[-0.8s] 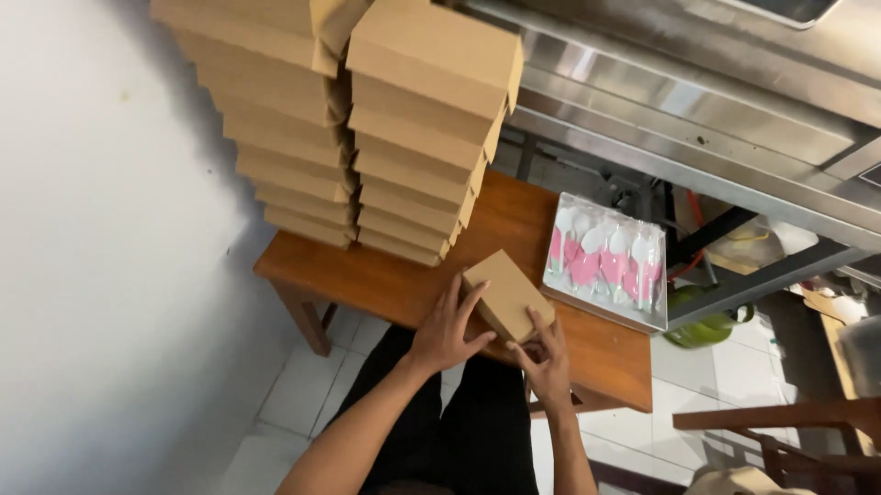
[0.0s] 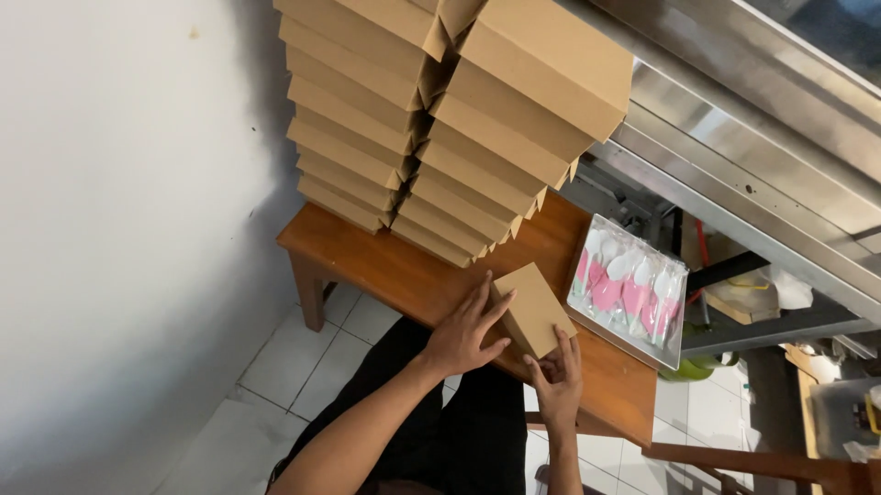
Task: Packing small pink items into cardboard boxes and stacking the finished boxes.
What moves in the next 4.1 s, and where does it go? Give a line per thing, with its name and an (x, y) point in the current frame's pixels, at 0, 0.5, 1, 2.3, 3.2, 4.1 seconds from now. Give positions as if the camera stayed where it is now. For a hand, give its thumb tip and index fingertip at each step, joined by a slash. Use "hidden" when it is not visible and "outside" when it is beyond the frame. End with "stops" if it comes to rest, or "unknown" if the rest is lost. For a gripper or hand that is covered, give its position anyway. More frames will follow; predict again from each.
closed brown cardboard box: (533, 312) (535, 297) (552, 302) outside outside outside
left hand: (510, 341)/(515, 290) (502, 324)/(513, 286) (475, 328)/(479, 287) (430, 328)/(457, 303) (426, 328)/(455, 302) (420, 332)/(452, 303)
right hand: (528, 356)/(555, 325) (526, 352)/(560, 320) (546, 357)/(569, 331) (629, 49)/outside outside outside

